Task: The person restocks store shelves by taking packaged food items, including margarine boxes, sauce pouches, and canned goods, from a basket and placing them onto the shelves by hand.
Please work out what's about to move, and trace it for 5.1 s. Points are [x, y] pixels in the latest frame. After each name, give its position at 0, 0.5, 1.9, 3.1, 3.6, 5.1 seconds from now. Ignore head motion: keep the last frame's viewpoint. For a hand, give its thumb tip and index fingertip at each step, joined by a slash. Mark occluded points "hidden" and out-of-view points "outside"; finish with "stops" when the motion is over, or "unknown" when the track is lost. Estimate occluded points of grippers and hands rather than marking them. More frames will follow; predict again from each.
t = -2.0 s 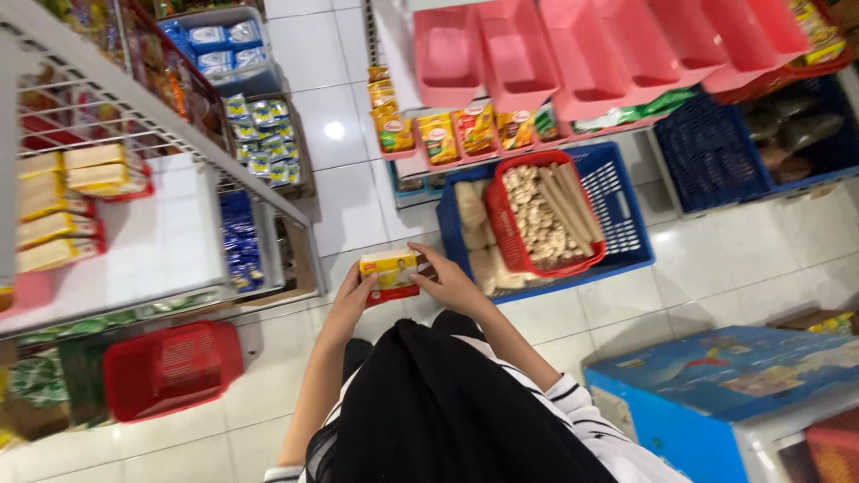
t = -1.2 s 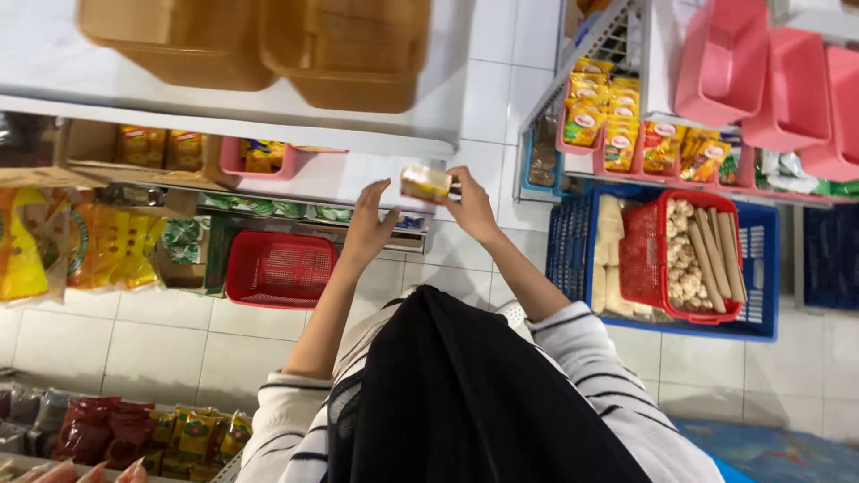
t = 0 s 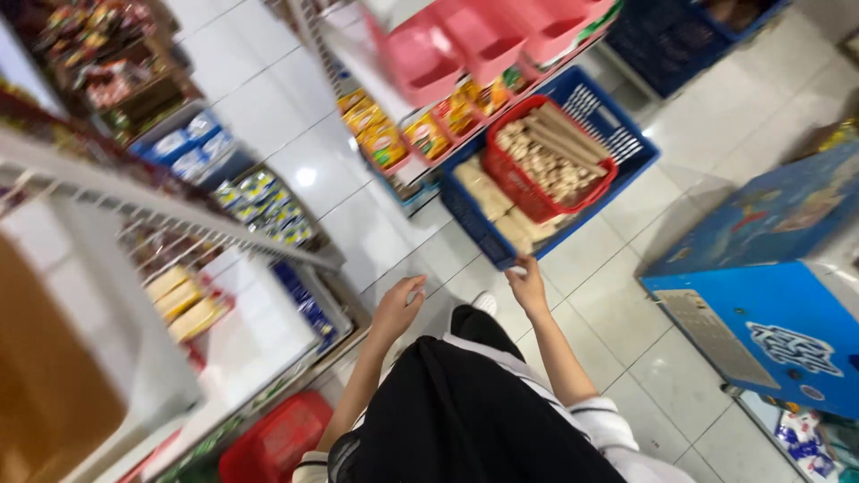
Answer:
left hand: [423, 292]/[423, 276] [470, 196]/[467, 177] [475, 173]/[484, 155] [801, 350]/[810, 341] [843, 317]/[847, 311] outside
right hand: [506, 269]/[517, 251] [534, 231]/[538, 217] [542, 211]/[569, 201] [792, 396]/[812, 393] outside outside

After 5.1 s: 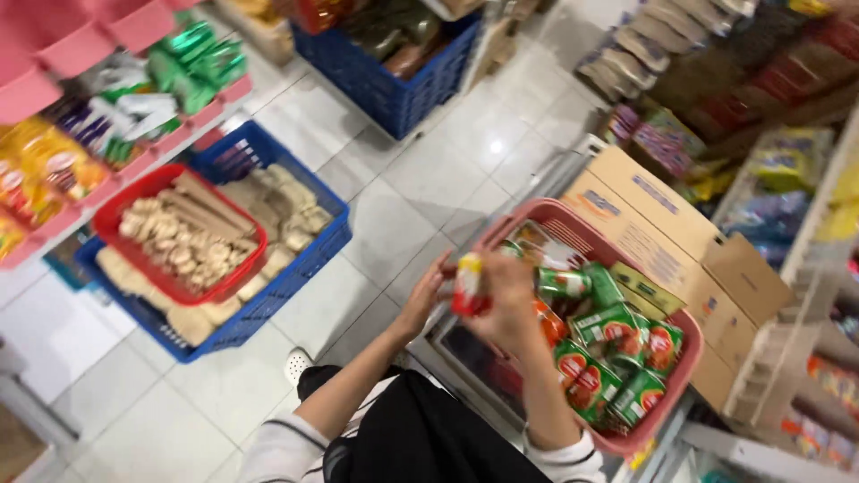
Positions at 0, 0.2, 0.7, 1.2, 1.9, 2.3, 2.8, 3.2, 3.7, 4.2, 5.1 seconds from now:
yellow and red margarine box: [468, 284] [388, 318] [275, 424] [157, 464] outside outside outside outside outside outside hidden
left hand: [440, 282]/[458, 261] [353, 299]/[403, 279] [218, 431]/[263, 382] outside/[145, 455] outside outside outside outside outside outside outside
right hand: [457, 307]/[477, 253] [367, 368]/[355, 304] [286, 425]/[281, 365] [159, 456]/[155, 447] outside outside outside outside outside outside outside

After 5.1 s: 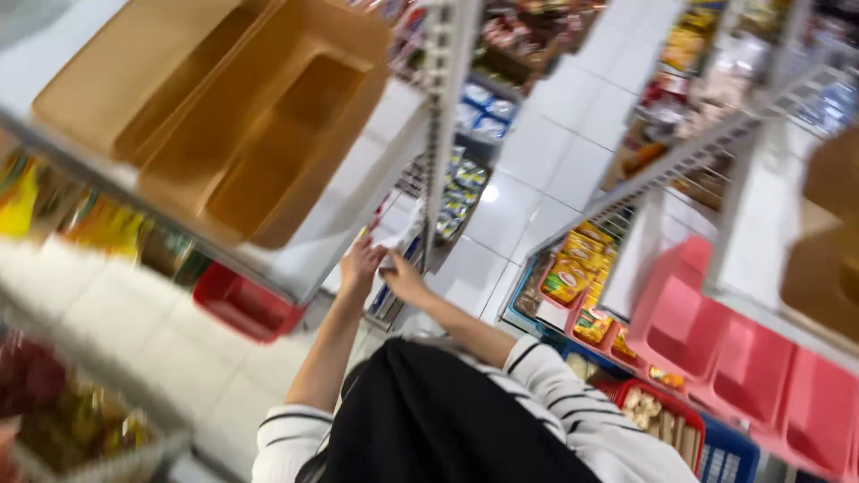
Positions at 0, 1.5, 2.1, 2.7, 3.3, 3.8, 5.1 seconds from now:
left hand: [360, 235]/[372, 230] outside outside outside outside outside outside
right hand: [380, 267]/[378, 246] outside outside outside outside outside outside

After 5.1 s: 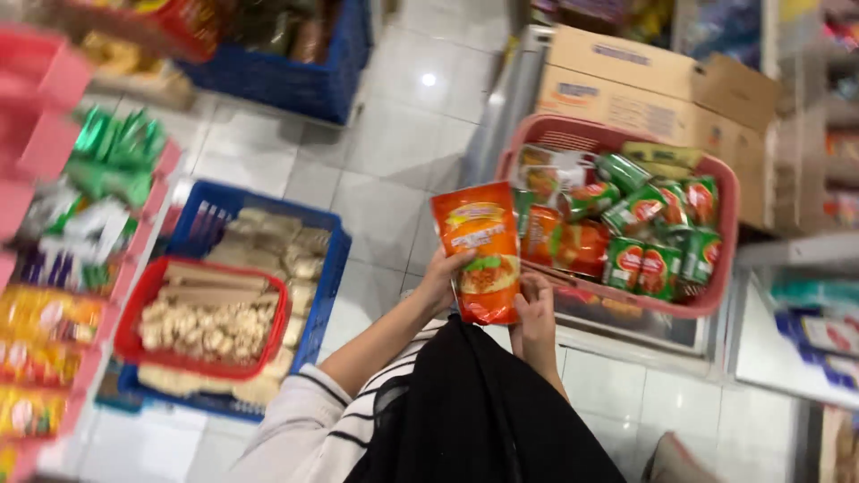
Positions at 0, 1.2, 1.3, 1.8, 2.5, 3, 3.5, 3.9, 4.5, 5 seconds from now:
orange spaghetti sauce pouch: [481, 252] outside outside outside outside outside hidden hidden hidden hidden
left hand: [472, 251]/[477, 230] outside outside outside outside outside unknown
right hand: [512, 294]/[524, 270] outside outside outside outside outside unknown

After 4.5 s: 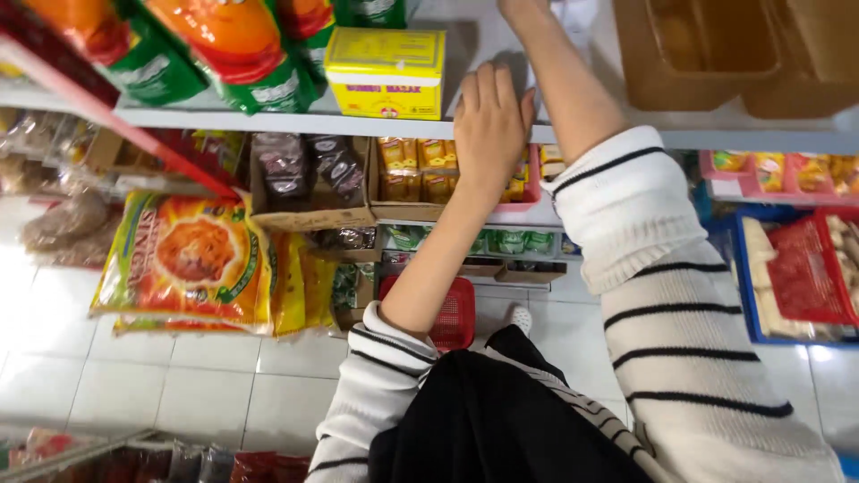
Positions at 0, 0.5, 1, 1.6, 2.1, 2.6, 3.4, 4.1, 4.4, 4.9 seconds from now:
left hand: [535, 85]/[505, 63] [578, 78]/[564, 42] [675, 430]/[686, 414] outside outside outside outside outside outside outside

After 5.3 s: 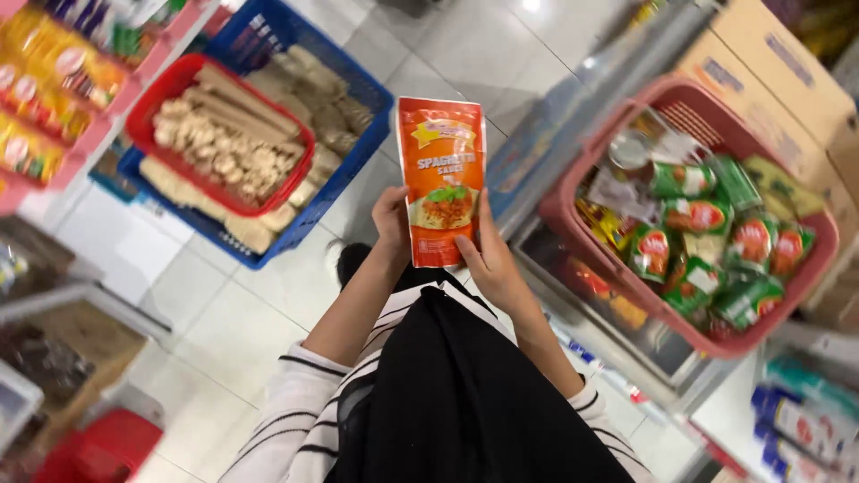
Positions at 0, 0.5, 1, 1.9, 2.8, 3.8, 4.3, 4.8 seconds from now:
orange spaghetti sauce pouch: [442, 181] [276, 262] [28, 420] outside outside outside outside hidden
left hand: [403, 183]/[444, 169] [257, 262]/[312, 222] [97, 399]/[118, 350] outside outside outside outside outside
right hand: [461, 237]/[488, 188] [347, 286]/[336, 236] [133, 377]/[97, 346] outside outside outside outside outside

